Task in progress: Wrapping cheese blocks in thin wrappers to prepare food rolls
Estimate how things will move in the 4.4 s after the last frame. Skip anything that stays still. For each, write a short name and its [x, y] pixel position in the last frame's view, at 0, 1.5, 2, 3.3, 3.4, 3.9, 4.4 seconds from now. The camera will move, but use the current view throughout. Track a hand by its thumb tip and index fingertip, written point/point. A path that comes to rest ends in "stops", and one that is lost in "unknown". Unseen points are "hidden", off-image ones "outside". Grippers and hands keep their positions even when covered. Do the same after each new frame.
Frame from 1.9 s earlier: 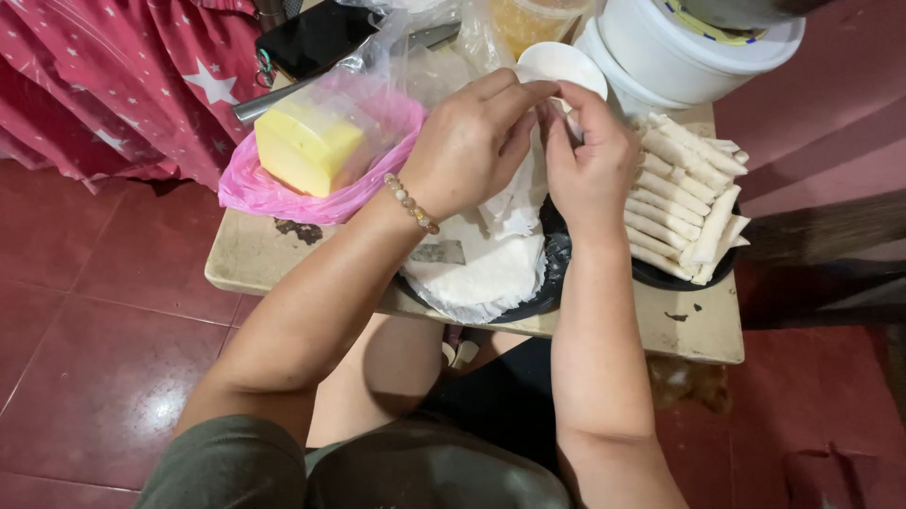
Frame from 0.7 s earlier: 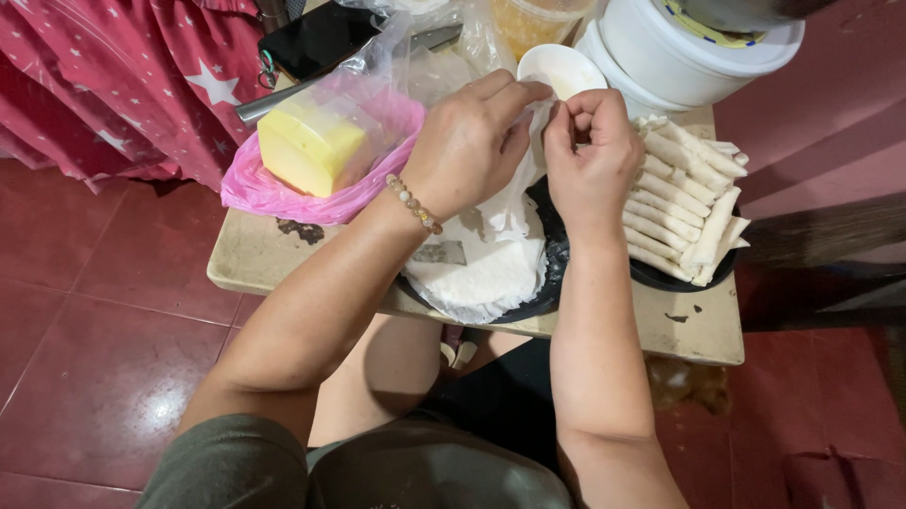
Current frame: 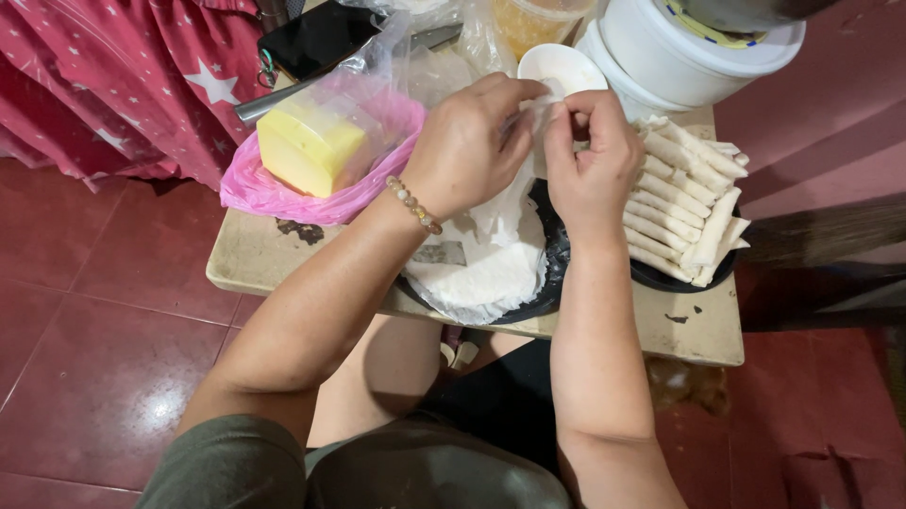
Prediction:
thin white wrapper sheet: [503, 191] [513, 158] [507, 170] [501, 188] [502, 193] [501, 184] [503, 180]
left hand: [532, 116]/[540, 91] [517, 93]/[513, 81] [512, 108]/[506, 106] [518, 112]/[508, 109] [514, 121]/[511, 109] [510, 110]/[499, 104] [514, 107]/[500, 101]
right hand: [564, 108]/[565, 118] [567, 105]/[572, 123] [543, 114]/[554, 89] [550, 112]/[548, 113] [544, 119]/[548, 107] [556, 108]/[558, 111] [558, 101]/[564, 111]

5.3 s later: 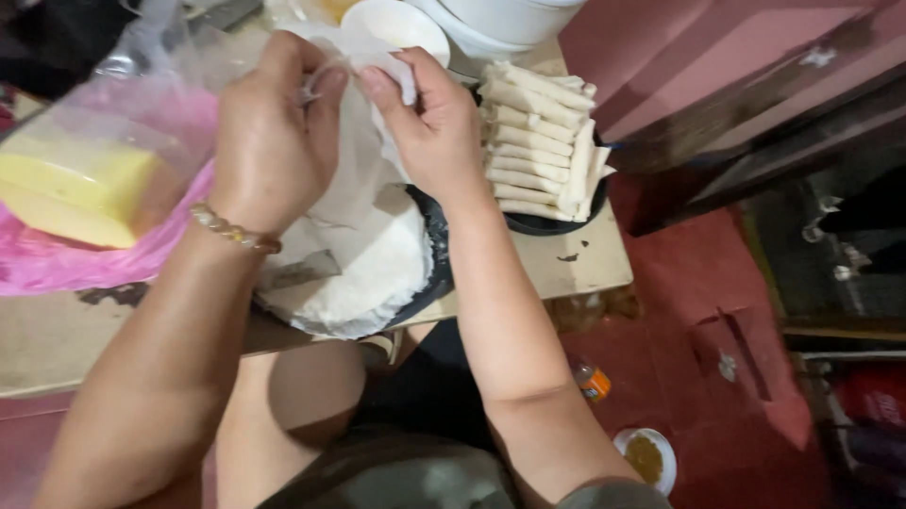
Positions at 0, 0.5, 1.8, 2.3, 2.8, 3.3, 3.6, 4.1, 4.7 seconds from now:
thin white wrapper sheet: [347, 156] [329, 152] [320, 172] [319, 167] [322, 154] [317, 161] [320, 163] [320, 176] [317, 171]
left hand: [334, 75]/[318, 72] [313, 81]/[293, 77] [304, 83]/[283, 91] [319, 80]/[294, 77] [289, 68]/[266, 75] [298, 74]/[273, 81] [293, 72]/[265, 77] [307, 79]/[289, 82] [291, 67]/[279, 73]
right hand: [369, 77]/[374, 82] [346, 71]/[349, 69] [338, 82]/[352, 85] [347, 72]/[356, 71] [364, 72]/[374, 65] [343, 90]/[358, 80] [354, 78]/[369, 82] [320, 97]/[343, 75] [341, 81]/[350, 90]

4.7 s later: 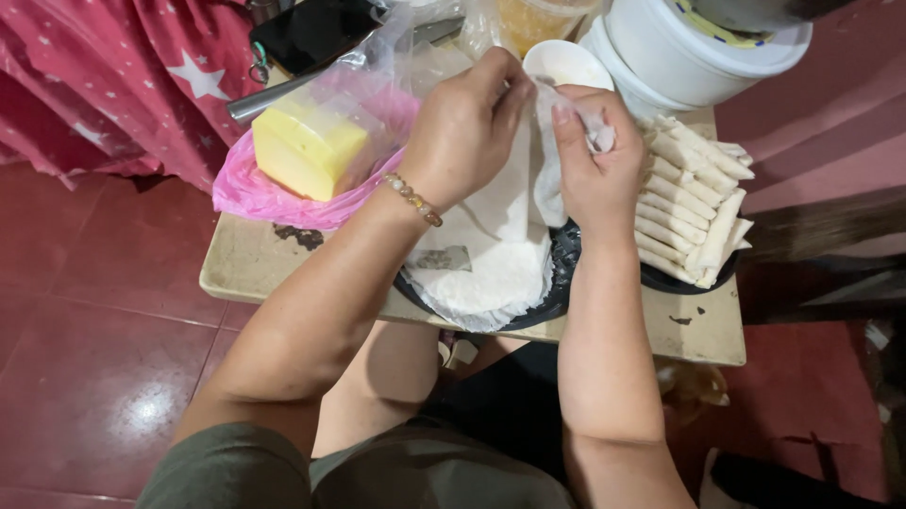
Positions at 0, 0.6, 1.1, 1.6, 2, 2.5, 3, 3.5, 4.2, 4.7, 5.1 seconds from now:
thin white wrapper sheet: [510, 177] [512, 168] [510, 161] [502, 169] [500, 174] [515, 164] [501, 147] [481, 161] [478, 147] [468, 129] [285, 79]
thin white wrapper sheet: [549, 163] [551, 164] [558, 149] [539, 157] [534, 168] [547, 151] [541, 148] [540, 157] [545, 154] [552, 149] [581, 144]
left hand: [526, 87]/[513, 90] [523, 77]/[509, 79] [524, 76]/[504, 81] [529, 100]/[521, 101] [526, 103]/[509, 105] [525, 86]/[516, 97] [508, 60]/[500, 71] [529, 88]/[507, 71] [488, 42]/[479, 52] [455, 16]/[447, 22] outside
right hand: [564, 107]/[563, 116] [581, 95]/[582, 115] [598, 93]/[592, 114] [548, 106]/[554, 119] [553, 114]/[562, 113] [571, 100]/[567, 110] [575, 99]/[573, 113] [574, 102]/[572, 115] [576, 103]/[581, 105] [604, 93]/[609, 106] [643, 91]/[645, 96]

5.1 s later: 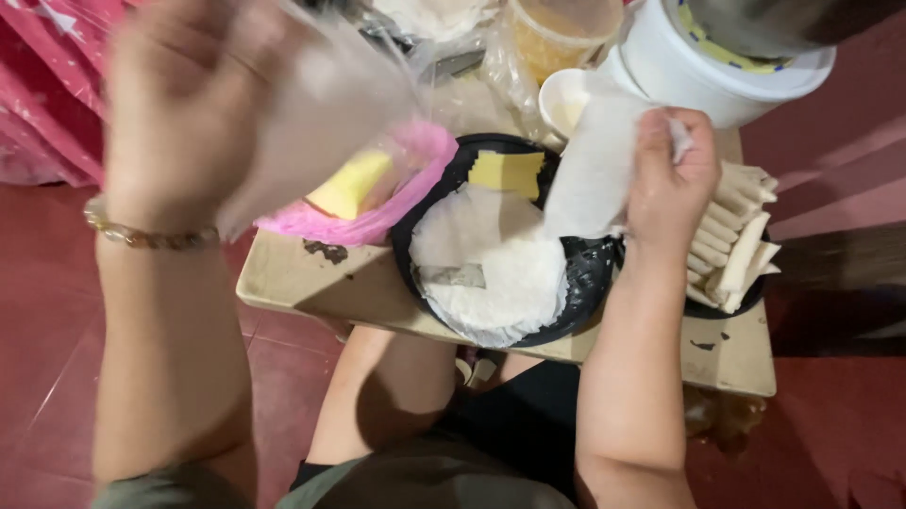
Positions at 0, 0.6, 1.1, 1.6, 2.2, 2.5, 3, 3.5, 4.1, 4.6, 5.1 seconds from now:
thin white wrapper sheet: [319, 113] [494, 161] hidden hidden hidden hidden hidden hidden hidden hidden hidden
thin white wrapper sheet: [595, 167] [574, 116] hidden hidden hidden hidden hidden hidden hidden hidden hidden
stack of round white wrappers with a leaf strip: [487, 263] [487, 263] [487, 263] [487, 263] [487, 263] [487, 263] [510, 256] [559, 145] [542, 83] [561, 112] [604, 88]
folded thin white wrapper sheet: hidden hidden hidden hidden hidden hidden hidden [524, 249] [585, 233] [513, 261] [513, 261]
left hand: [280, 17]/[290, 16] [533, 53]/[538, 55] unknown
right hand: [654, 116]/[656, 121] [628, 123]/[603, 102] [617, 116]/[588, 101] [640, 117]/[597, 107] [601, 128]/[577, 130] [530, 202]/[539, 203] [538, 210]/[540, 195] [612, 157]/[618, 101] [608, 188]/[612, 122] [692, 118]/[607, 81] [664, 112]/[663, 87]

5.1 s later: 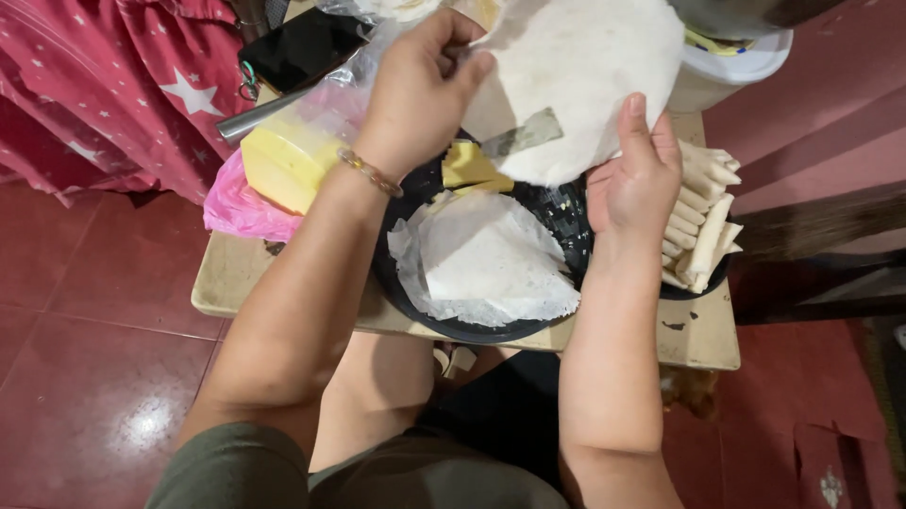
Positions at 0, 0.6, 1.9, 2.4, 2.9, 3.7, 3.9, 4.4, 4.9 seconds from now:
stack of round white wrappers with a leaf strip: [573, 78] [496, 97] [519, 81] [528, 81] [509, 77] [498, 79] [508, 82] [522, 74] [519, 81]
left hand: [491, 59]/[479, 51] [491, 45]/[492, 64] [544, 122]/[530, 124] [539, 121]/[521, 123] [536, 125]/[525, 127] [523, 145]/[512, 139] [523, 134]/[505, 132] [537, 107]/[521, 112] [527, 100]/[512, 89]
right hand: [632, 102]/[630, 75] [516, 150]/[550, 94] [547, 134]/[559, 137] [546, 127]/[554, 127] [565, 129]/[573, 109] [550, 127]/[549, 116] [569, 121]/[565, 119] [549, 121]/[556, 103] [564, 115]/[561, 118]

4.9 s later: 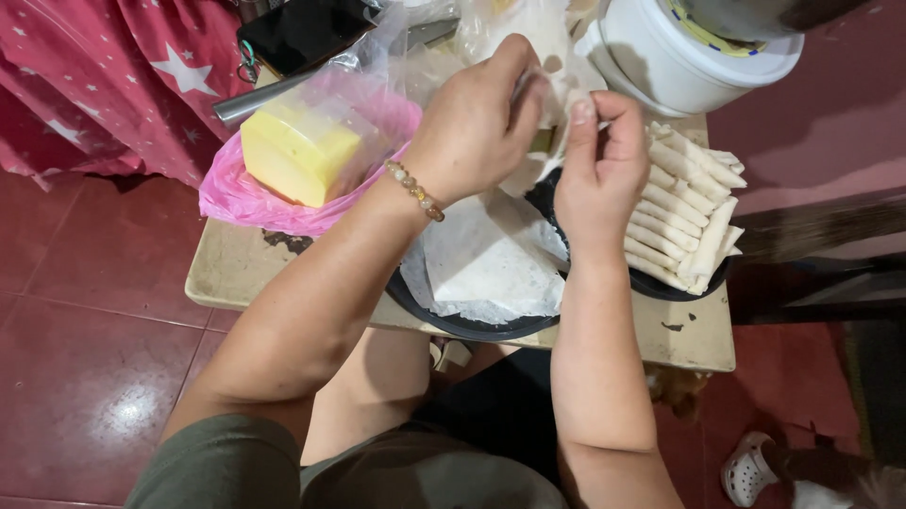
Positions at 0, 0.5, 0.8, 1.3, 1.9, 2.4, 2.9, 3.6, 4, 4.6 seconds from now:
stack of round white wrappers with a leaf strip: [541, 71] [527, 80] [528, 76] [551, 98] [546, 97] [551, 111] [541, 128] [548, 126] [578, 85] [571, 91]
left hand: [544, 91]/[528, 79] [526, 134]/[561, 87] [530, 118]/[567, 84] [547, 119]/[553, 85] [532, 90]/[543, 72] [544, 99]/[545, 90] [538, 114]/[537, 89] [544, 91]/[530, 88] [547, 125]/[539, 105] [561, 75]/[509, 62]
right hand: [582, 108]/[578, 112] [590, 113]/[585, 105] [578, 112]/[587, 95] [592, 108]/[580, 110] [603, 106]/[597, 110] [590, 108]/[582, 112] [568, 116]/[573, 102] [577, 109]/[592, 86] [579, 106]/[610, 102] [577, 108]/[604, 87]

